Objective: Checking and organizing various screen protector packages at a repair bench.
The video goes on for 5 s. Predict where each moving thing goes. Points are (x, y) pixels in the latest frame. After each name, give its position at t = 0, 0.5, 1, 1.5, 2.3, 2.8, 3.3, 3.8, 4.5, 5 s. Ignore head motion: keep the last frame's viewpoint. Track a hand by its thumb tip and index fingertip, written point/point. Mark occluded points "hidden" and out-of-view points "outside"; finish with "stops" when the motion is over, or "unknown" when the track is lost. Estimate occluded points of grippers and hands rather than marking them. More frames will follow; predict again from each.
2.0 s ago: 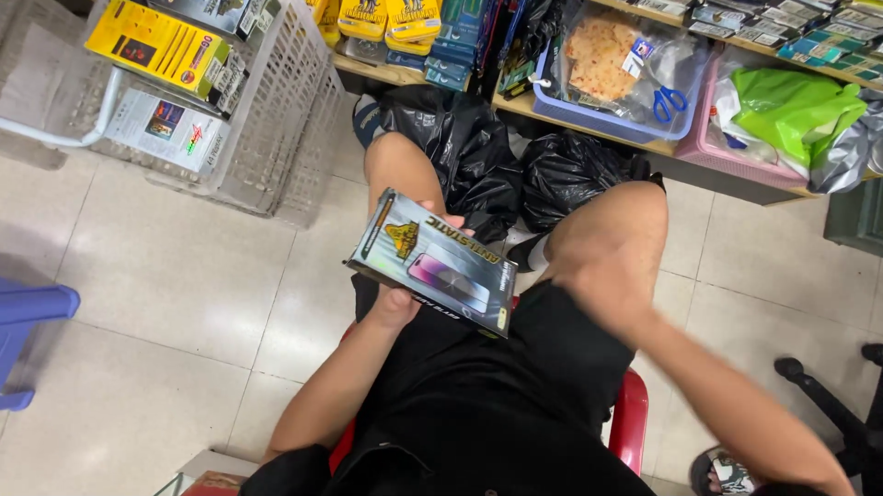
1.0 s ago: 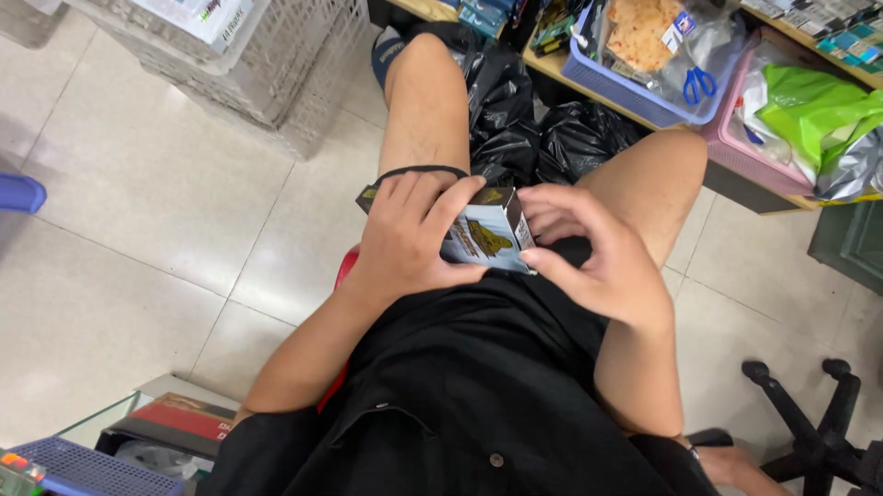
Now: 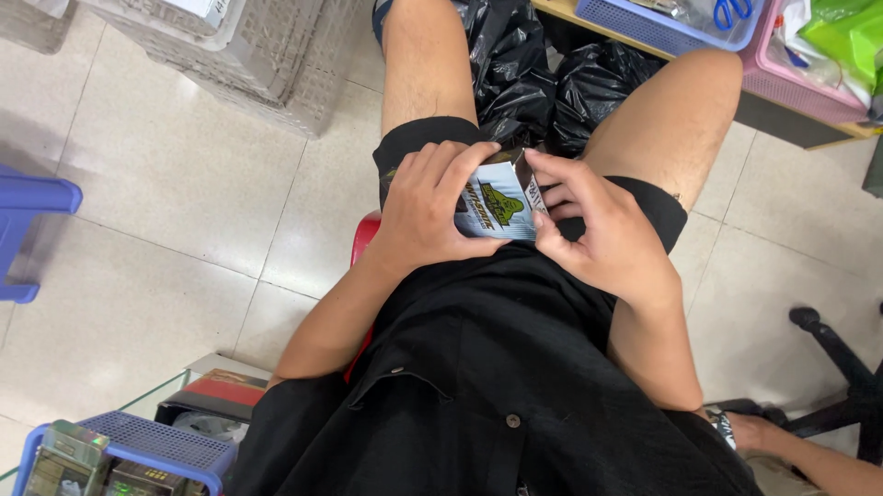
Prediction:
antistatic screen protector box: (476, 197) (492, 211) (507, 219) (486, 267) (482, 252) (480, 266) (475, 277) (478, 277) (511, 201) (538, 198)
left hand: (506, 234)/(491, 146) (513, 244)/(503, 158) (518, 256)/(508, 166) (434, 278)/(520, 263) (449, 241)/(520, 261) (479, 272)/(535, 244) (481, 278)/(518, 265) (477, 281)/(520, 252) (466, 261)/(496, 147) (512, 187)/(580, 150)
right hand: (532, 219)/(533, 154) (541, 227)/(542, 167) (548, 222)/(542, 172) (530, 262)/(526, 216) (538, 259)/(532, 225) (526, 269)/(540, 231) (526, 274)/(543, 237) (547, 263)/(565, 265) (559, 223)/(569, 207) (600, 174)/(552, 149)

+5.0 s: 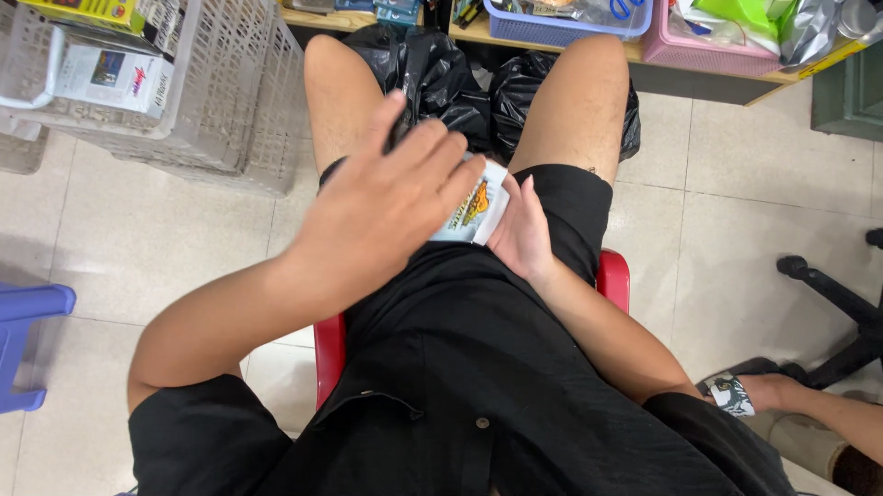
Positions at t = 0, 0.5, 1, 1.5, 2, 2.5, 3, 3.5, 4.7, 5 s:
antistatic screen protector box: (462, 204) (338, 197) (392, 239) (380, 253) stops
stack of white sleeves: (494, 204) (570, 199) (551, 243) (563, 266) stops
white protector sleeve: hidden hidden (574, 247) (542, 286) (508, 250) (490, 254) (483, 270) (475, 261) (478, 264) (481, 256)
left hand: (424, 197)/(469, 153) (326, 267)/(299, 151) (395, 295)/(369, 212) (484, 329)/(524, 219) (514, 300)/(547, 237) (497, 299)/(523, 237) (490, 313)/(519, 261) (485, 301)/(505, 265) (484, 304)/(488, 283) (487, 296)/(488, 276)
right hand: (529, 175)/(485, 162) (604, 204)/(615, 174) (592, 248)/(611, 223) (561, 273)/(572, 242) (563, 235)/(576, 226) (542, 242)/(531, 232) (534, 252)/(537, 242) (519, 268)/(520, 250) (518, 260)/(509, 251) (517, 250)/(509, 239)

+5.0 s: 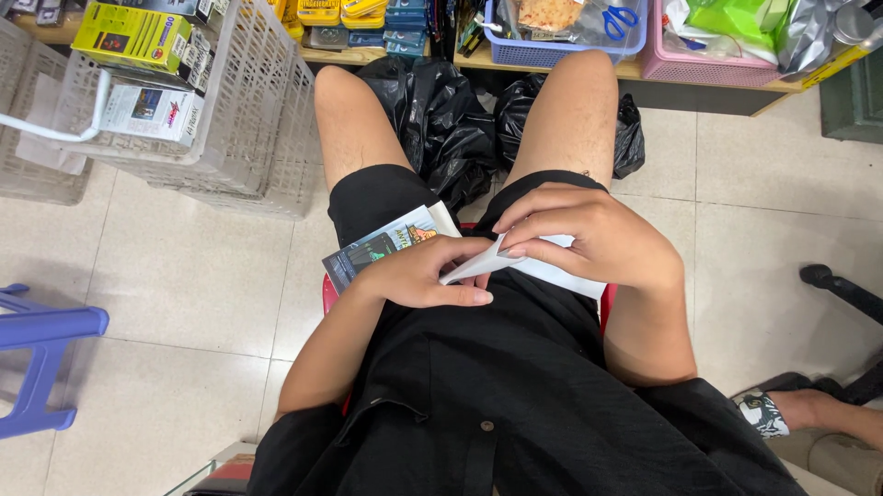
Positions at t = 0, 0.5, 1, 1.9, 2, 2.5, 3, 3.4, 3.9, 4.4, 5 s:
white protector sleeve: (479, 263) (480, 255) (471, 233) (419, 214) (399, 195) (371, 184) (396, 203) (436, 226) (468, 242) (469, 237) (459, 233)
glass screen protector: hidden (541, 225) (557, 297) (466, 225) (450, 206) (419, 191) (435, 213) (475, 247) (532, 236) (616, 215) (555, 207)
left hand: (487, 302)/(489, 284) (485, 295)/(512, 259) (479, 254)/(516, 226) (428, 233)/(503, 218) (406, 211)/(476, 205) (377, 197)/(438, 163) (398, 212)/(448, 202) (441, 238)/(498, 261) (477, 237)/(479, 227) (482, 240)/(476, 224) (480, 233)/(473, 218)
right hand: (511, 255)/(504, 244) (533, 237)/(530, 229) (633, 226)/(618, 223) (531, 215)/(525, 150) (501, 244)/(479, 188) (420, 318)/(389, 268) (455, 286)/(410, 229) (538, 187)/(492, 131) (524, 237)/(514, 213) (722, 206)/(731, 179) (616, 178)/(634, 158)

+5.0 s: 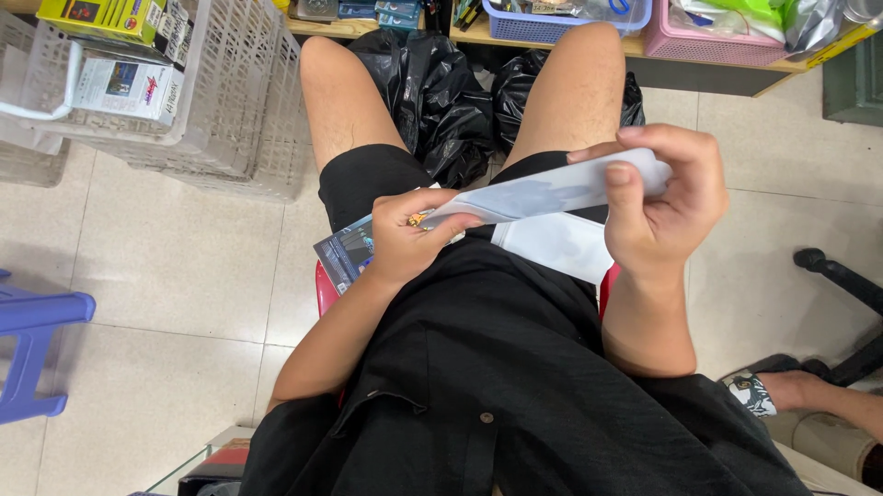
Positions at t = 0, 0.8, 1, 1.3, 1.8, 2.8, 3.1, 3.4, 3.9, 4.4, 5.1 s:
antistatic screen protector box: (353, 248) (353, 248) (353, 248) (395, 229) (399, 226) (425, 239) (415, 245) (391, 272) stops
white protector sleeve: (453, 216) (460, 221) (469, 224) (504, 178) (503, 208) hidden hidden hidden hidden hidden hidden
glass screen protector: (552, 189) (500, 229) hidden hidden hidden hidden hidden hidden hidden hidden hidden
white protector sleeve: hidden hidden hidden hidden hidden (570, 237) (610, 223) (591, 228) (533, 252) (509, 267) (482, 193)
left hand: (475, 216)/(467, 200) (465, 221)/(461, 205) (471, 225)/(466, 210) (445, 235)/(429, 183) (441, 251)/(413, 176) (451, 276)/(442, 184) (453, 267)/(429, 193) (462, 255)/(458, 199) (516, 292)/(562, 218) (511, 308)/(557, 228) (484, 232)/(512, 172)
right hand: (616, 157)/(636, 136) (489, 241)/(474, 211) (484, 248)/(471, 189) (543, 170)/(553, 149) (548, 218)/(570, 202) (578, 256)/(612, 203) (631, 227)/(655, 197) (637, 222)/(658, 186) (603, 242)/(590, 235) (565, 254)/(568, 236) (781, 225)/(766, 215)

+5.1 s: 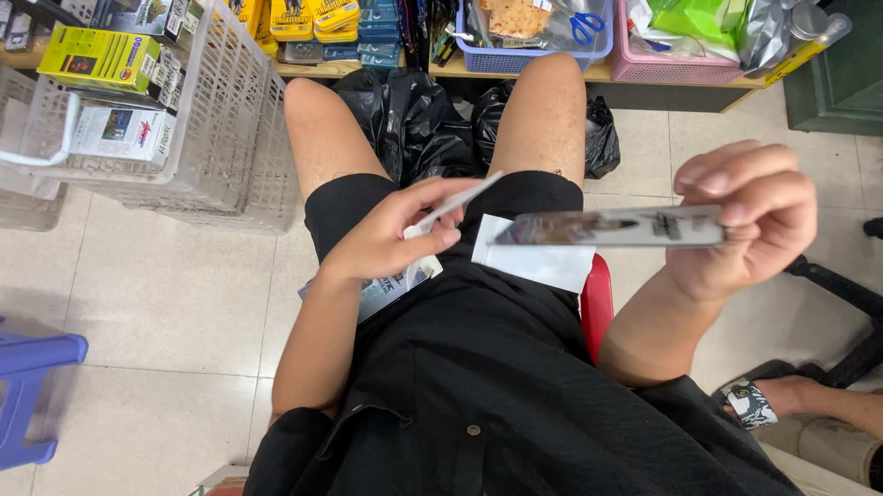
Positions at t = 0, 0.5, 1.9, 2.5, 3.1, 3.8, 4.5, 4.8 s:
antistatic screen protector box: (384, 285) (384, 285) (384, 285) (384, 285) (384, 285) (384, 285) (384, 285) (377, 261)
white protector sleeve: (453, 205) (474, 267) (441, 217) (485, 214) (465, 225) (462, 226) (475, 226) (510, 216)
glass screen protector: (610, 227) (505, 276) (474, 226) (523, 216) (657, 203) (578, 197) hidden hidden
left hand: (456, 242)/(480, 185) (466, 299)/(528, 282) (431, 211)/(503, 219) (476, 227)/(492, 207) (449, 220)/(456, 201) (462, 228)/(461, 181) (475, 228)/(474, 209) (422, 259)/(417, 212)
right hand: (711, 217)/(703, 209) (540, 206)/(544, 202) (508, 267)/(457, 193) (550, 198)/(563, 174) (723, 201)/(741, 191) (652, 185)/(686, 184) (488, 248)/(501, 182) (519, 218)/(533, 198)

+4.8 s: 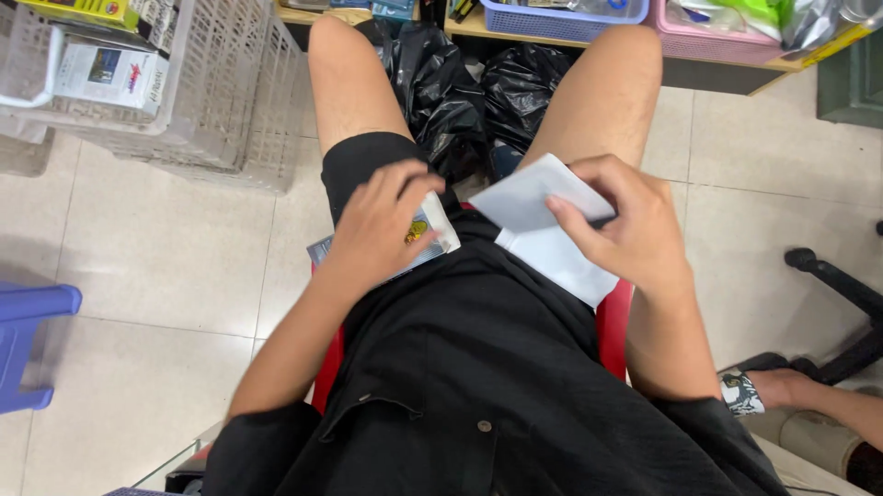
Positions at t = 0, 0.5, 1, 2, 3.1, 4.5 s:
antistatic screen protector box: (393, 237) (407, 239) (410, 232) (437, 230) (390, 292) (390, 292)
white protector sleeve: (541, 197) (531, 209) (567, 247) hidden hidden hidden
white protector sleeve: hidden hidden hidden hidden (539, 324) (474, 237)
left hand: (438, 237)/(437, 187) (449, 275)/(425, 190) (457, 242)/(419, 197) (462, 266)/(460, 190) (572, 364)/(618, 289) (498, 263)/(543, 210)
right hand: (550, 200)/(568, 179) (568, 212)/(593, 197) (592, 262)/(633, 246) (597, 252)/(617, 196) (588, 322)/(601, 296) (802, 279)/(836, 253)

